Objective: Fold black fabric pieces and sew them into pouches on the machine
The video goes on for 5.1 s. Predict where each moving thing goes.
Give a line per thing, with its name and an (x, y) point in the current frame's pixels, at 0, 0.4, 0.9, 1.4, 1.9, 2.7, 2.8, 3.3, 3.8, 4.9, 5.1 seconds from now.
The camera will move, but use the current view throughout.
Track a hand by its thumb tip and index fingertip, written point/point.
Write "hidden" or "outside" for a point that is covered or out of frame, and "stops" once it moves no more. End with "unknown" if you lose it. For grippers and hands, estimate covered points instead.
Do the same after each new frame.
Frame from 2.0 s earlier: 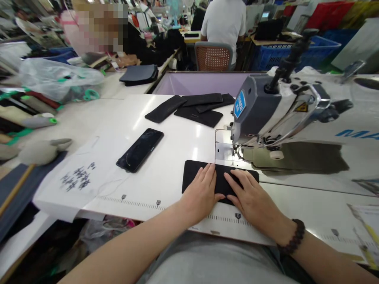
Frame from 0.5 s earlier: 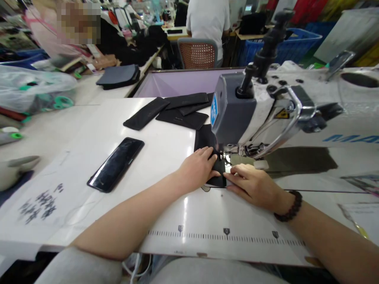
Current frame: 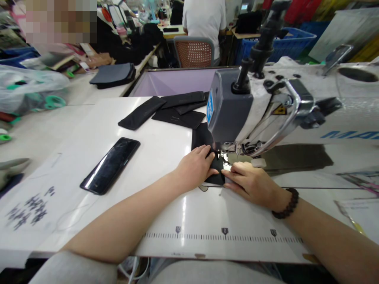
black fabric pouch: (207, 154) (207, 154) (206, 152) (204, 147) (202, 137) (198, 140) (183, 165) (188, 176) (186, 173) (184, 150) (184, 150)
left hand: (219, 171)/(215, 155) (218, 171)/(214, 155) (213, 178)/(213, 176) (214, 175)/(213, 172) (216, 164)/(215, 161) (216, 169)/(214, 161) (219, 179)/(213, 170) (215, 193)/(220, 186) (215, 194)/(219, 185) (213, 162)/(216, 160) (212, 163)/(217, 159)
right hand: (226, 184)/(223, 174) (227, 183)/(223, 173) (227, 190)/(224, 181) (225, 183)/(223, 173) (224, 175)/(222, 166) (226, 175)/(222, 166) (228, 175)/(223, 167) (228, 196)/(226, 188) (226, 196)/(224, 189) (224, 178)/(221, 166) (224, 178)/(221, 167)

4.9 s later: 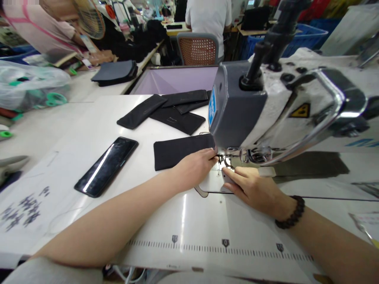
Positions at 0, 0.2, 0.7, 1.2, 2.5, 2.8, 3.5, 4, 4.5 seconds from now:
black fabric pouch: (184, 151) (184, 152) (168, 171) (205, 189) (209, 157) (209, 156) (205, 150) (204, 141) (203, 139)
left hand: (214, 166)/(218, 164) (214, 167)/(218, 162) (173, 168)/(193, 145) (199, 197)/(205, 182) (218, 171)/(219, 160) (218, 171)/(218, 162) (219, 181)/(219, 178) (217, 168)/(219, 166) (218, 166)/(217, 164)

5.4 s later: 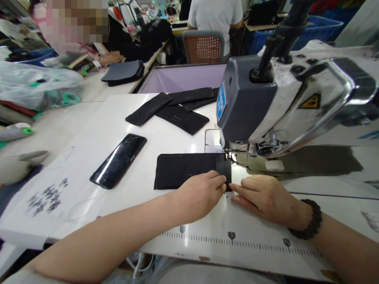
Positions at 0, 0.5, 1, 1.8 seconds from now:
black fabric pouch: (192, 171) (193, 162) (191, 147) (191, 121)
left hand: (221, 194)/(223, 191) (220, 182)/(226, 175) (220, 163)/(223, 161) (205, 142)/(212, 137)
right hand: (235, 197)/(232, 188) (234, 186)/(232, 178) (234, 183)/(232, 172) (236, 182)/(230, 171)

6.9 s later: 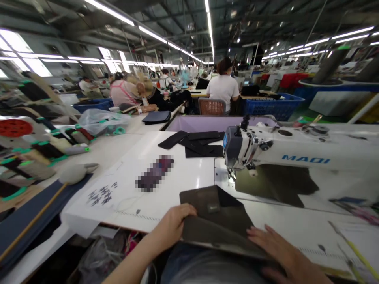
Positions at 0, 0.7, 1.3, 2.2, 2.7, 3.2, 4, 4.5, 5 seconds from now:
black fabric piece with olive reverse: (218, 220) (217, 214) (217, 215) (217, 210) (217, 200) (218, 198) (215, 200) (215, 199) (213, 197)
left hand: (187, 221)/(198, 222) (187, 212)/(196, 205) (188, 212)/(197, 208) (189, 211)/(196, 211) (188, 195)/(192, 198) (188, 195)/(192, 185) (189, 195)/(192, 190) (189, 193)/(192, 190) (191, 191)/(192, 187)
right hand: (265, 264)/(249, 242) (245, 216)/(242, 200) (236, 203)/(216, 193) (266, 204)/(259, 186) (241, 200)/(240, 201) (241, 212)/(237, 203) (236, 206)/(235, 197) (236, 204)/(235, 197) (238, 202)/(234, 195)

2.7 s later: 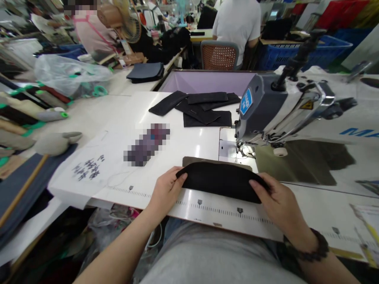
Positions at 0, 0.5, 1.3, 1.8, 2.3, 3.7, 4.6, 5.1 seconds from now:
black fabric piece with olive reverse: (220, 180) (221, 177) (218, 177) (218, 176) (215, 174) (215, 174) (219, 154) (228, 146)
left hand: (185, 174)/(190, 176) (185, 172)/(190, 160) (186, 171)/(190, 165) (187, 170)/(191, 165) (188, 168)/(190, 162) (189, 167)/(190, 163) (226, 158)/(227, 155) (234, 165)/(236, 151)
right hand: (251, 181)/(248, 180) (249, 193)/(244, 181) (242, 184)/(241, 173) (242, 182)/(241, 173) (244, 180)/(240, 171) (247, 176)/(241, 168) (249, 180)/(241, 177) (249, 173)/(239, 169)

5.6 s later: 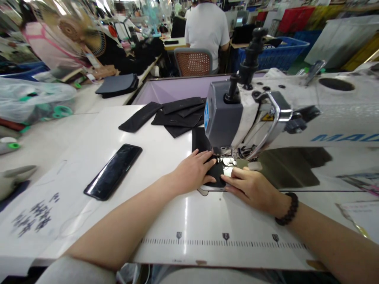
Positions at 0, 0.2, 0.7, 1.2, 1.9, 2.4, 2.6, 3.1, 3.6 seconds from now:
black fabric piece with olive reverse: (207, 158) (207, 157) (206, 155) (204, 146) (202, 138) (201, 141) (200, 141) (189, 182) (187, 179)
left hand: (216, 180)/(216, 162) (216, 181)/(216, 161) (216, 187)/(216, 186) (216, 175)/(216, 174) (216, 167)/(215, 167) (216, 169)/(216, 167) (216, 168)/(215, 166) (217, 196)/(218, 189) (216, 197)/(222, 189)
right hand: (227, 187)/(222, 180) (227, 187)/(221, 180) (227, 192)/(223, 185) (226, 182)/(221, 173) (225, 178)/(220, 170) (226, 180)/(221, 170) (225, 180)/(221, 170) (231, 187)/(226, 182) (229, 197)/(227, 191)

